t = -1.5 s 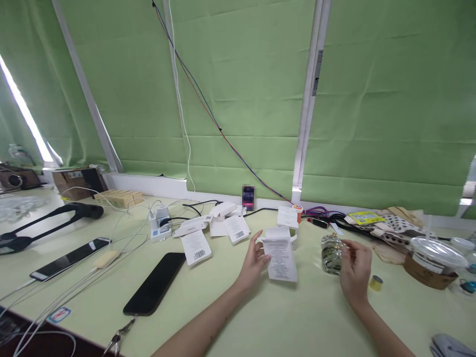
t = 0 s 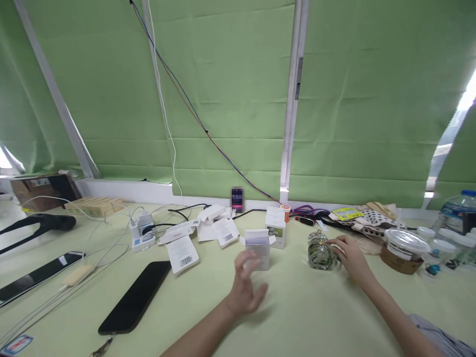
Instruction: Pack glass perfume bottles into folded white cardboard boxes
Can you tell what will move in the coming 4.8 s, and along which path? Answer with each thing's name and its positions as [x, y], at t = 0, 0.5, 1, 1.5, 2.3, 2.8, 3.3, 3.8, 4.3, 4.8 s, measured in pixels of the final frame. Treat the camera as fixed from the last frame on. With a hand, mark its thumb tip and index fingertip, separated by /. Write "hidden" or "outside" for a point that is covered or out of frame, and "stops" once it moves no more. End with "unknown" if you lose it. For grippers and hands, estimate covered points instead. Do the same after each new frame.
round glass perfume bottle: [320, 258] [321, 257] [299, 268] [303, 273] [311, 279] [312, 288] [305, 276] [294, 274] [289, 277] [288, 275]
gold bottle cap: [358, 273] [358, 273] [358, 273] [358, 273] [358, 273] [358, 273] [358, 273] [356, 269] [338, 271] [318, 273]
left hand: [265, 283]/[259, 262] [277, 315]/[283, 293] [283, 305]/[293, 279] [302, 282]/[303, 262] [308, 272]/[309, 265] [309, 274]/[314, 271] [313, 284]/[314, 267] [298, 284]/[299, 265] [289, 289]/[293, 271] [288, 285]/[291, 267]
right hand: [333, 245]/[327, 245] [322, 240]/[319, 247] [304, 253]/[299, 261] [311, 264]/[299, 262] [317, 258]/[307, 251] [311, 264]/[307, 260] [310, 263]/[308, 260] [353, 274]/[353, 272] [311, 279]/[305, 278] [314, 275]/[306, 274]

